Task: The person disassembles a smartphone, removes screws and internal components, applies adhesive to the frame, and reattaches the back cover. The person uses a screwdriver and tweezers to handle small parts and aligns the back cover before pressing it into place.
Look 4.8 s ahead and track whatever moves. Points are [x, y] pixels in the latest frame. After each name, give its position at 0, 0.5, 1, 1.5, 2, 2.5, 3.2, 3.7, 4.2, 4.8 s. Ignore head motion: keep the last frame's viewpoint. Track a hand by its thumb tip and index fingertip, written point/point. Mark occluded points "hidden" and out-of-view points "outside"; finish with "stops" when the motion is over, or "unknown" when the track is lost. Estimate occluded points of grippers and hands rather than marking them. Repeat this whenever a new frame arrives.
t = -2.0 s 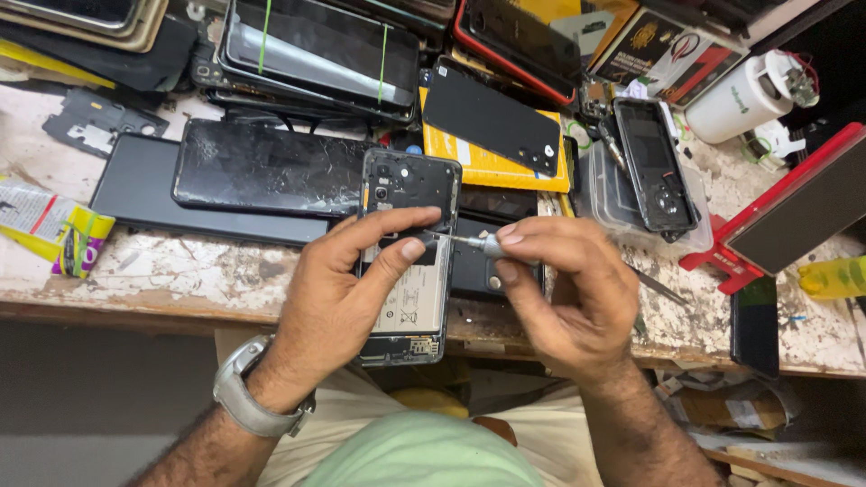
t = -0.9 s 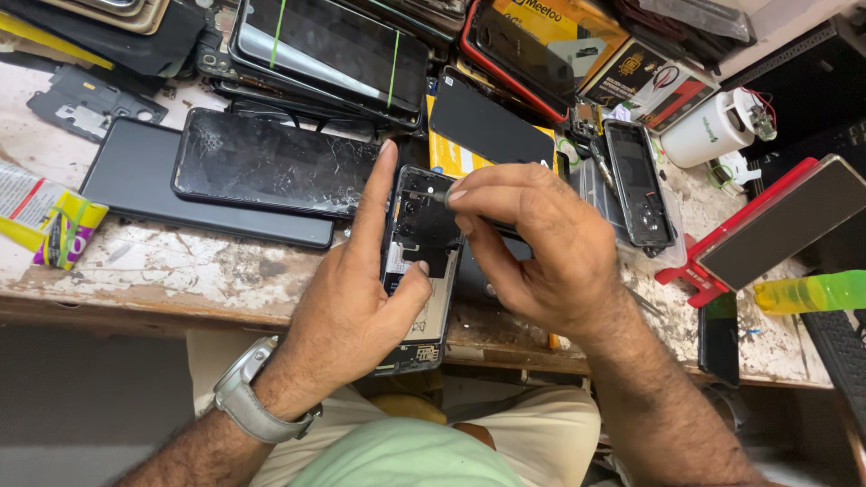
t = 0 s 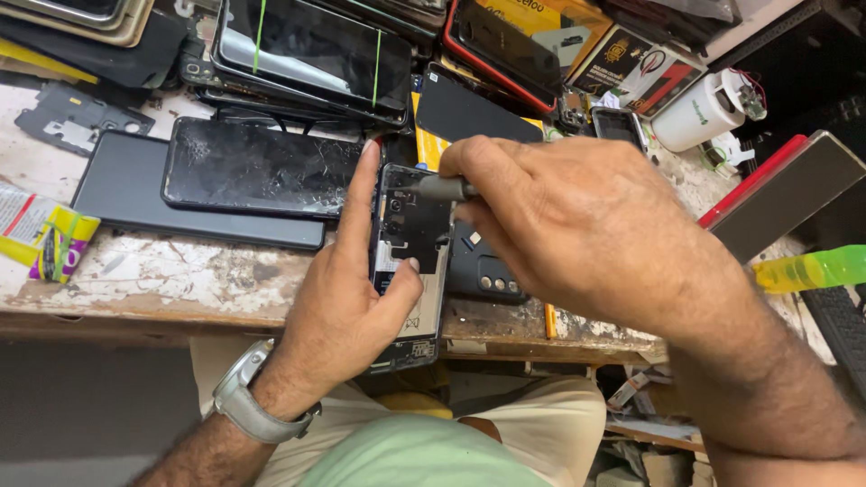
opened smartphone with exposed battery: [410, 266] [410, 267] [397, 260] [398, 261] [377, 248] [392, 254] [402, 254] [404, 255] [403, 258] [411, 266]
silver precision screwdriver: [451, 188] [440, 180] [453, 175] [467, 169] [508, 270] [526, 259] [507, 264] [507, 266] [526, 254] [482, 187]
left hand: [406, 270]/[358, 143] [406, 265]/[358, 136] [396, 264]/[343, 140] [398, 260]/[345, 133] [377, 251]/[356, 158] [417, 257]/[422, 223] [424, 256]/[427, 244] [425, 255]/[427, 244] [421, 255]/[427, 243] [423, 263]/[425, 256]
right hand: [449, 215]/[463, 181] [449, 189]/[504, 179] [423, 185]/[413, 161] [468, 188]/[483, 161] [497, 277]/[516, 256] [520, 267]/[554, 254] [499, 275]/[537, 260] [498, 280]/[537, 268] [515, 264]/[564, 254] [480, 197]/[549, 140]

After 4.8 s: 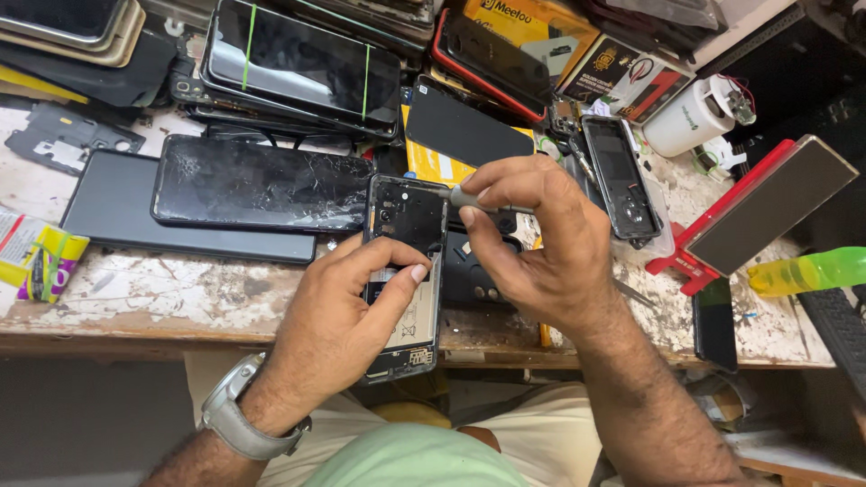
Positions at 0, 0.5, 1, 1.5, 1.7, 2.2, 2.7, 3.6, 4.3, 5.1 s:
silver precision screwdriver: [470, 199] [451, 196] [447, 186] [448, 186] [451, 185] [456, 169] [524, 259] [491, 274] [486, 280] [541, 264]
left hand: [415, 274]/[417, 267] [418, 276]/[422, 271] [419, 278]/[421, 266] [412, 278]/[418, 272] [412, 281]/[418, 272] [419, 280]/[421, 268] [407, 262]/[415, 258] [403, 257]/[414, 254] [403, 264]/[413, 261] [391, 254]/[379, 164]
right hand: [470, 208]/[534, 153] [459, 212]/[469, 197] [459, 180]/[465, 157] [441, 217]/[428, 181] [431, 214]/[419, 182] [437, 175]/[438, 135] [516, 264]/[570, 247] [480, 281]/[520, 265] [481, 293]/[514, 283] [533, 276]/[582, 264]

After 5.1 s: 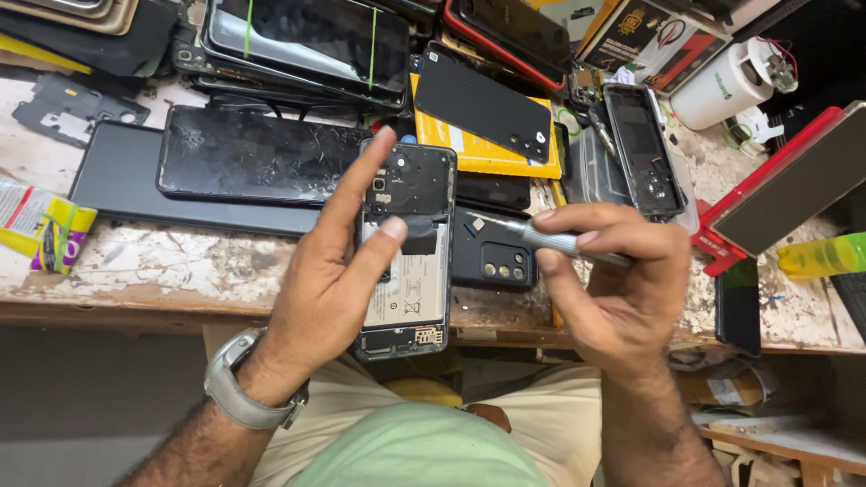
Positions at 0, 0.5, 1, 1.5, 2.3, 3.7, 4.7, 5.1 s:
opened smartphone with exposed battery: [405, 250] [403, 251] [404, 251] [279, 203] hidden [445, 275] stops
silver precision screwdriver: [555, 241] [565, 237] [533, 234] [690, 253] [707, 305] [511, 281] [529, 261] [497, 278]
left hand: [398, 229]/[386, 135] [401, 242]/[347, 123] [402, 243]/[336, 122] [297, 221]/[175, 157] [295, 303]/[211, 261] [442, 274]/[392, 161] [438, 272]/[385, 163] [440, 275]/[384, 162]
right hand: [546, 253]/[598, 240] [557, 248]/[610, 239] [522, 246]/[574, 231] [691, 257]/[756, 272] [709, 318]/[711, 305] [509, 294]/[550, 291] [523, 274]/[567, 266] [492, 296]/[536, 288]

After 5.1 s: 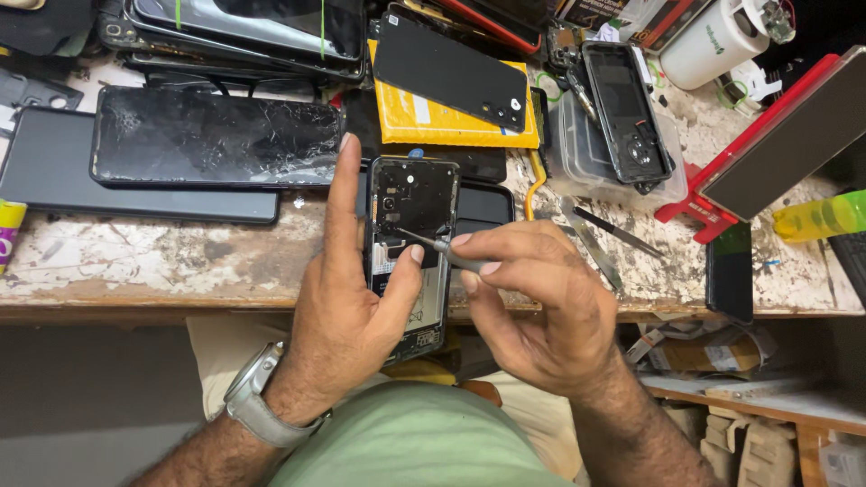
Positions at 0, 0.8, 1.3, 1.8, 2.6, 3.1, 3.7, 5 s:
opened smartphone with exposed battery: [410, 260] [414, 258] [409, 259] [400, 262] [387, 259] [375, 255] [252, 245] [407, 345]
silver precision screwdriver: [464, 257] [440, 249] [424, 239] [449, 242] [514, 226] [544, 219] hidden hidden
left hand: [410, 256]/[339, 138] [414, 258]/[347, 142] [409, 262]/[346, 143] [407, 261]/[340, 145] [401, 268]/[327, 155] [377, 245]/[293, 140] [257, 245]/[118, 156] [348, 342]/[375, 332]
right hand: [463, 275]/[502, 266] [438, 266]/[447, 227] [451, 295]/[438, 249] [445, 278]/[456, 215] [409, 257]/[422, 208] [552, 247]/[563, 232] [536, 239]/[540, 228] [459, 191]/[463, 179]

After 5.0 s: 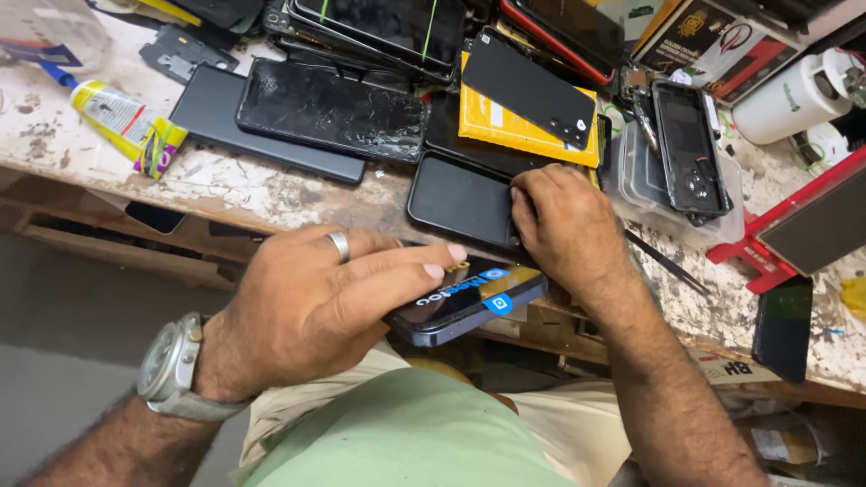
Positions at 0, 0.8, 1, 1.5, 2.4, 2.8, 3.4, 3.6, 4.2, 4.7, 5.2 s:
opened smartphone with exposed battery: [453, 291] [441, 274] [438, 275] [374, 189] [356, 164] [390, 175] [405, 188] [425, 193] [449, 199] [444, 191] [425, 171]
small SIM tray with card: hidden hidden hidden hidden hidden hidden [587, 206] [562, 271] [530, 290] [525, 274] [512, 251]
left hand: [401, 286]/[433, 263] [376, 269]/[418, 245] [370, 263]/[417, 246] [332, 166]/[345, 127] [326, 139]/[353, 118] [348, 148]/[374, 132] [378, 156]/[409, 147] [403, 159]/[429, 160] [425, 160]/[445, 154] [422, 157]/[433, 148] [406, 140]/[404, 126]
right hand: [515, 195]/[521, 186] [522, 200]/[521, 185] [521, 201]/[521, 187] [516, 194]/[521, 183] [517, 197]/[522, 184] [516, 193]/[524, 181] [587, 202]/[602, 193] [574, 247]/[595, 255] [554, 290]/[547, 282] [549, 263]/[545, 261] [526, 242]/[523, 244]

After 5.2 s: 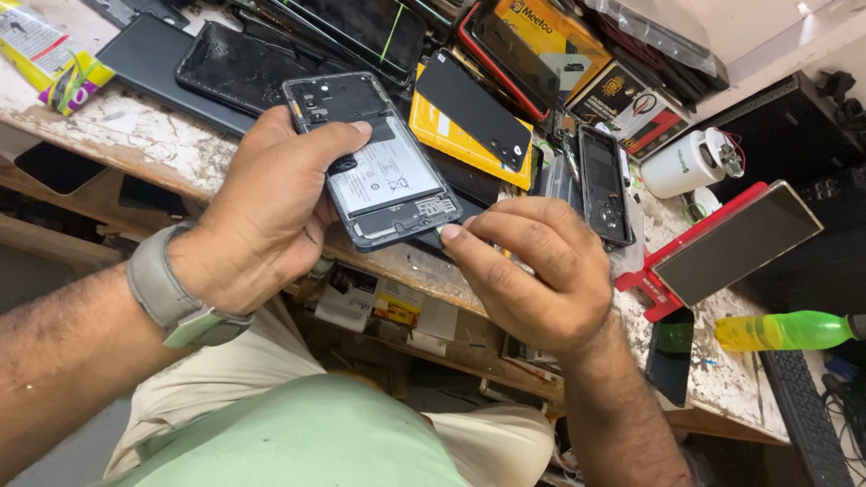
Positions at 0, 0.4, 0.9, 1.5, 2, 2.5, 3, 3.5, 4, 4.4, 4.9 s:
opened smartphone with exposed battery: [369, 160] [376, 153] [331, 93] [331, 111] [332, 122] [355, 138] [345, 132] [350, 161] [384, 253] [324, 238] [337, 232]
small SIM tray with card: [442, 233] [498, 220] [475, 190] [464, 180] [464, 182] hidden hidden hidden hidden hidden hidden
left hand: [355, 125]/[355, 114] [354, 124]/[356, 104] [327, 102]/[285, 35] [331, 117]/[286, 50] [336, 130]/[288, 56] [337, 140]/[329, 83] [351, 149]/[308, 75] [364, 162]/[344, 111] [388, 256]/[394, 204] [331, 226]/[330, 186] [332, 213]/[293, 123]
right hand: [458, 234]/[454, 231] [505, 204]/[519, 202] [491, 204]/[486, 201] [475, 191]/[473, 191] [465, 193]/[469, 192] [464, 226]/[462, 214] [427, 247]/[433, 225] [389, 261]/[410, 244] [416, 215]/[437, 183] [417, 253]/[436, 218] [435, 222]/[440, 206]

